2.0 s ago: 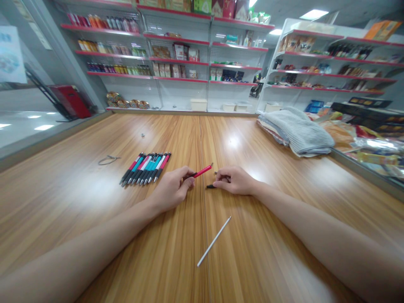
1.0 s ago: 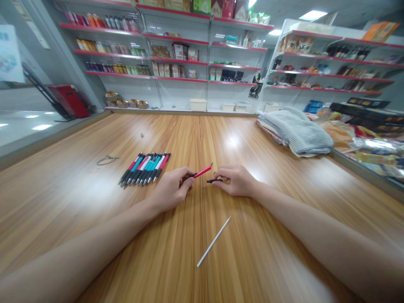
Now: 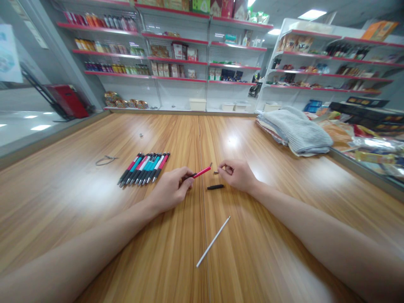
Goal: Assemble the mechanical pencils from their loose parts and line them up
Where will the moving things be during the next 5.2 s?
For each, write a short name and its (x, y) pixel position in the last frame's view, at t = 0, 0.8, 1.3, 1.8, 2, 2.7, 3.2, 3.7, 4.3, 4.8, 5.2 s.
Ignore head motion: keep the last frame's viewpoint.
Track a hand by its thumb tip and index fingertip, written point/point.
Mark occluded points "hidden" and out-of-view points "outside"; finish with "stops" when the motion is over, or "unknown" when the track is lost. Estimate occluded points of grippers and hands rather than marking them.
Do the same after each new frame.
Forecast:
red pencil barrel: (199, 173) (182, 162) (191, 170) (190, 170) (193, 173) (198, 181) (194, 179) (195, 180) (191, 181) stops
thin white refill tube: (213, 242) (213, 242) (206, 230) (208, 174) (225, 171) (220, 170) (210, 171) (207, 176) (204, 178) stops
left hand: (193, 181)/(195, 180) (186, 168)/(184, 168) (191, 176)/(191, 175) (188, 177)/(191, 174) (190, 179)/(193, 176) (197, 186)/(203, 176) (193, 185)/(202, 173) (194, 185)/(203, 175) (197, 186)/(201, 182) stops
right hand: (220, 170)/(220, 172) (215, 223)/(216, 218) (210, 226)/(209, 225) (216, 176)/(208, 172) (218, 173)/(211, 173) (216, 171)/(207, 178) (215, 171)/(210, 170) (212, 175)/(214, 179) (223, 165)/(217, 168) (218, 170)/(217, 168) (219, 167)/(212, 163)

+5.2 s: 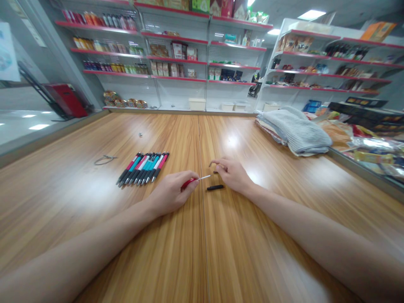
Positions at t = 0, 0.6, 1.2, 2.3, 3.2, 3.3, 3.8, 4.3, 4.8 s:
small metal spring: (210, 165) (210, 166) (210, 165) (208, 172) (208, 173) (208, 172) (205, 176) stops
right hand: (218, 166)/(211, 162) (218, 169)/(212, 171) (219, 169)/(209, 166) (213, 171)/(209, 170) (214, 173)/(208, 173) (214, 172)/(209, 172) (211, 177)/(207, 174) (217, 180)/(216, 179) (219, 177)/(216, 177)

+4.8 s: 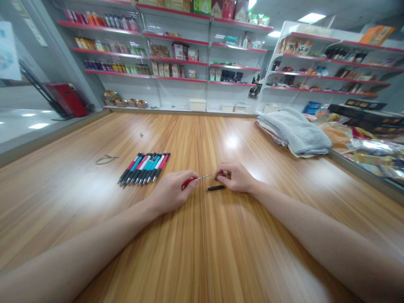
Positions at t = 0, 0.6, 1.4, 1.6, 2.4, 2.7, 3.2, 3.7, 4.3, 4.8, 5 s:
black pencil grip: (216, 188) (212, 190) (217, 168) (218, 167) (206, 178) (207, 179) (208, 179) (206, 182) (209, 183) stops
right hand: (220, 178)/(216, 178) (219, 188)/(216, 188) (221, 170)/(218, 169) (221, 170)/(218, 169) (210, 180)/(208, 176) (211, 182)/(206, 178) (210, 183)/(209, 180) (210, 184)/(210, 183) (209, 188)/(209, 184) (211, 191)/(206, 181) (211, 189)/(206, 182)

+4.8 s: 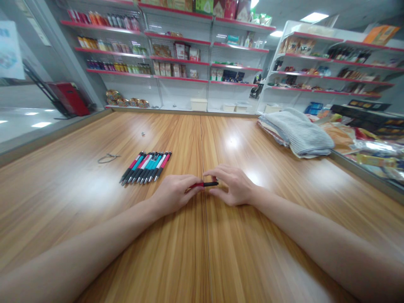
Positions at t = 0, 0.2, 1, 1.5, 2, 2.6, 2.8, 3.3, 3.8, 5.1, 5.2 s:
red pencil barrel: (196, 185) (196, 185) (191, 181) (194, 182) (193, 182) (193, 180) (193, 182) (196, 181) (195, 182) (192, 167) (191, 164)
black pencil grip: (211, 183) (211, 184) (205, 178) (207, 180) (206, 179) (207, 178) (207, 179) (209, 180) (209, 181) (213, 170) (209, 172)
left hand: (201, 188)/(202, 187) (201, 189)/(202, 187) (201, 183)/(199, 179) (201, 185)/(201, 182) (201, 184)/(198, 185) (201, 183)/(200, 182) (202, 186)/(200, 185) (199, 184)/(203, 180) (201, 186)/(201, 184) (186, 167)/(183, 161) (184, 163)/(178, 158)
right hand: (213, 191)/(208, 180) (212, 189)/(208, 182) (219, 181)/(216, 179) (217, 181)/(216, 179) (214, 179)/(213, 179) (216, 178)/(215, 179) (216, 179)/(219, 183) (218, 180)/(226, 188) (217, 180)/(225, 188) (220, 166)/(225, 185) (216, 173)/(220, 191)

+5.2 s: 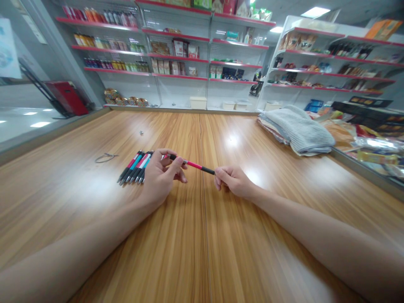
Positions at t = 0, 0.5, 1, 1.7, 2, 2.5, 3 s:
red pencil barrel: (189, 163) (192, 177) (193, 175) (193, 175) (193, 174) (182, 159) (175, 159)
black pencil grip: (208, 171) (200, 194) (201, 193) (200, 193) (200, 193) (178, 178) (169, 176)
metal cone tip: hidden (205, 207) (206, 207) (206, 208) (206, 207) (176, 188) (167, 186)
left hand: (183, 162)/(176, 157) (192, 166)/(185, 159) (196, 169)/(187, 156) (195, 170)/(187, 158) (196, 170)/(188, 156) (187, 158)/(187, 158) (183, 162)/(183, 161)
right hand: (215, 172)/(220, 189) (201, 201)/(203, 209) (201, 199)/(202, 208) (201, 200)/(203, 208) (201, 199)/(204, 208) (202, 193)/(201, 202) (202, 190)/(202, 198)

